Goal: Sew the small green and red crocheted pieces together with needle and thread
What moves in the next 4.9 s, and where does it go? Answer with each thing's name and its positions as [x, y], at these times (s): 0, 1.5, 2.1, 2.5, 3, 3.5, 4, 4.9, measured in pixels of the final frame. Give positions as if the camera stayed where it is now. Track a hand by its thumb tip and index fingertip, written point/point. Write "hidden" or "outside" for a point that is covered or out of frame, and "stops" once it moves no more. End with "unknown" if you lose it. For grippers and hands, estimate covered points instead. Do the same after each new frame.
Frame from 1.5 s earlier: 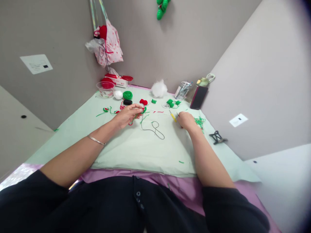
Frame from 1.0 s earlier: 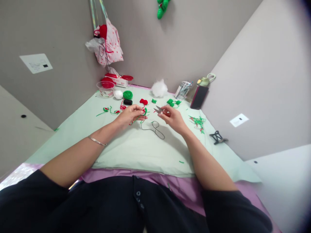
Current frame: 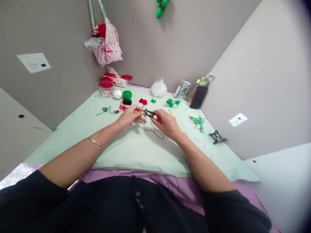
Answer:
orange-handled thread snips: [153, 115] [154, 115] [155, 116] [158, 111] [156, 114] [155, 114] [182, 107] [190, 121]
small red and green crocheted piece: [145, 112] [148, 114] [148, 115] [146, 107] [148, 109] [148, 111] [132, 103] [131, 111]
left hand: [146, 113]/[143, 112] [150, 116]/[146, 115] [150, 116]/[145, 115] [145, 110]/[142, 109] [148, 112]/[145, 112] [149, 113]/[146, 113] [131, 106]/[128, 104] [146, 130]/[145, 132]
right hand: [152, 119]/[152, 115] [152, 117]/[151, 116] [152, 118]/[152, 116] [153, 115]/[155, 112] [150, 116]/[153, 115] [152, 115]/[153, 117] [179, 109]/[181, 109] [157, 126]/[155, 128]

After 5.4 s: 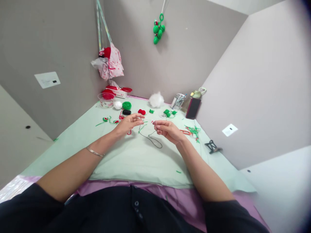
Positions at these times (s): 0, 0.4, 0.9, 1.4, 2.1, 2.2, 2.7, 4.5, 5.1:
left hand: [145, 122]/[145, 119] [148, 126]/[148, 127] [148, 127]/[147, 127] [150, 127]/[149, 126] [151, 130]/[147, 130] [150, 129]/[146, 129] [148, 124]/[146, 125] [128, 127]/[131, 125] [123, 106]/[126, 105]
right hand: [156, 127]/[154, 124] [154, 126]/[153, 127] [151, 126]/[150, 127] [155, 124]/[154, 123] [155, 122]/[154, 121] [158, 121]/[156, 120] [161, 120]/[159, 119] unknown

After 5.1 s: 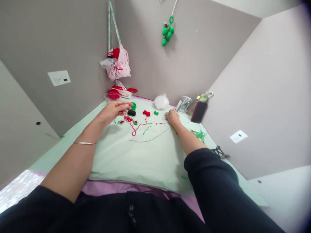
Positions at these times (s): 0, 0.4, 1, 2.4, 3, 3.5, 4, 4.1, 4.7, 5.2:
needle with black thread: [155, 138] [155, 138] [152, 138] [184, 127] [167, 147] stops
cluster of green crocheted balls: [168, 114] [166, 115] [154, 120] [149, 123] [151, 124] [152, 125] [153, 126] [155, 126] stops
left hand: [130, 107]/[132, 106] [118, 99]/[120, 97] [137, 112]/[137, 111] [146, 116]/[148, 112] [150, 119]/[151, 118] [154, 127]/[155, 121] [156, 129]/[155, 123] [157, 131]/[156, 124] [157, 132]/[157, 125] [157, 133]/[157, 127]
right hand: [168, 113]/[169, 113] [166, 114]/[168, 114] [151, 118]/[151, 117] [220, 100]/[211, 102] [156, 129]/[154, 132] [154, 129]/[155, 131] [156, 130]/[156, 132] [155, 130]/[157, 132] [157, 132]/[157, 131] [157, 133]/[158, 132]

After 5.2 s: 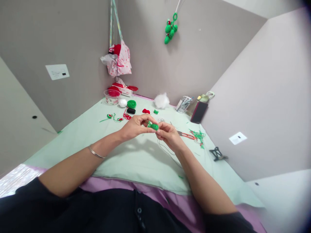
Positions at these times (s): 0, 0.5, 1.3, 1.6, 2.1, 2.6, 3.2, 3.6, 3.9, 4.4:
needle with black thread: [164, 147] [164, 146] [177, 125] [157, 134] [171, 122] [168, 125] [163, 135] [156, 132] [156, 132] [155, 135]
left hand: [156, 131]/[156, 125] [156, 128]/[156, 128] [154, 122]/[152, 131] [154, 122]/[151, 131] [154, 122]/[151, 131] [153, 121]/[152, 131] [154, 122]/[154, 133] [152, 121]/[152, 126] [152, 126]/[150, 126] [151, 122]/[148, 125]
right hand: [156, 131]/[156, 130] [156, 126]/[154, 124] [202, 110]/[206, 121] [160, 122]/[157, 128] [182, 112]/[181, 118] [181, 114]/[177, 115] [158, 125]/[153, 123] [153, 129]/[153, 124] [155, 127]/[155, 123] [154, 128]/[151, 130]

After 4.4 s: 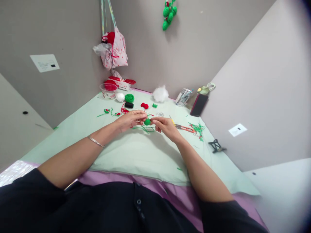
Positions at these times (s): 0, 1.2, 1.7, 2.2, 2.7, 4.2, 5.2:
left hand: [148, 116]/[146, 119] [147, 113]/[146, 114] [145, 125]/[146, 128] [146, 126]/[144, 125] [148, 125]/[147, 126] [148, 126]/[145, 124] [147, 112]/[146, 116]
right hand: [152, 121]/[150, 123] [147, 126]/[147, 128] [152, 122]/[153, 125] [148, 125]/[148, 123] [151, 121]/[152, 121] [154, 124]/[154, 128] [149, 124]/[151, 129]

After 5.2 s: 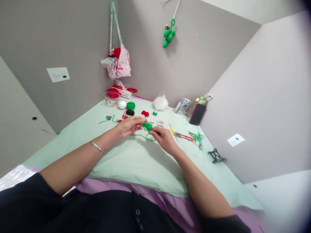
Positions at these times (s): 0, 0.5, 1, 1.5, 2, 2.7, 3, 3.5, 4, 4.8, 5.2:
needle with black thread: [151, 137] [157, 137] [151, 137] [158, 138] [149, 136] [155, 140] [154, 140] [153, 141] [154, 141] stops
left hand: [147, 121]/[146, 123] [148, 123]/[145, 127] [150, 130]/[147, 130] [146, 120]/[143, 121] [148, 119]/[147, 121] [149, 124]/[147, 126] [150, 125]/[148, 128] [150, 128]/[149, 130] [148, 135]/[146, 137] [149, 124]/[143, 122] [151, 122]/[147, 126]
right hand: [149, 132]/[151, 137] [157, 125]/[158, 131] [151, 130]/[151, 136] [156, 126]/[155, 128] [148, 132]/[145, 135] [149, 131]/[149, 128] [148, 132]/[147, 129] [148, 134]/[149, 137] [151, 132]/[153, 138] [152, 130]/[154, 135] [151, 131]/[150, 129]

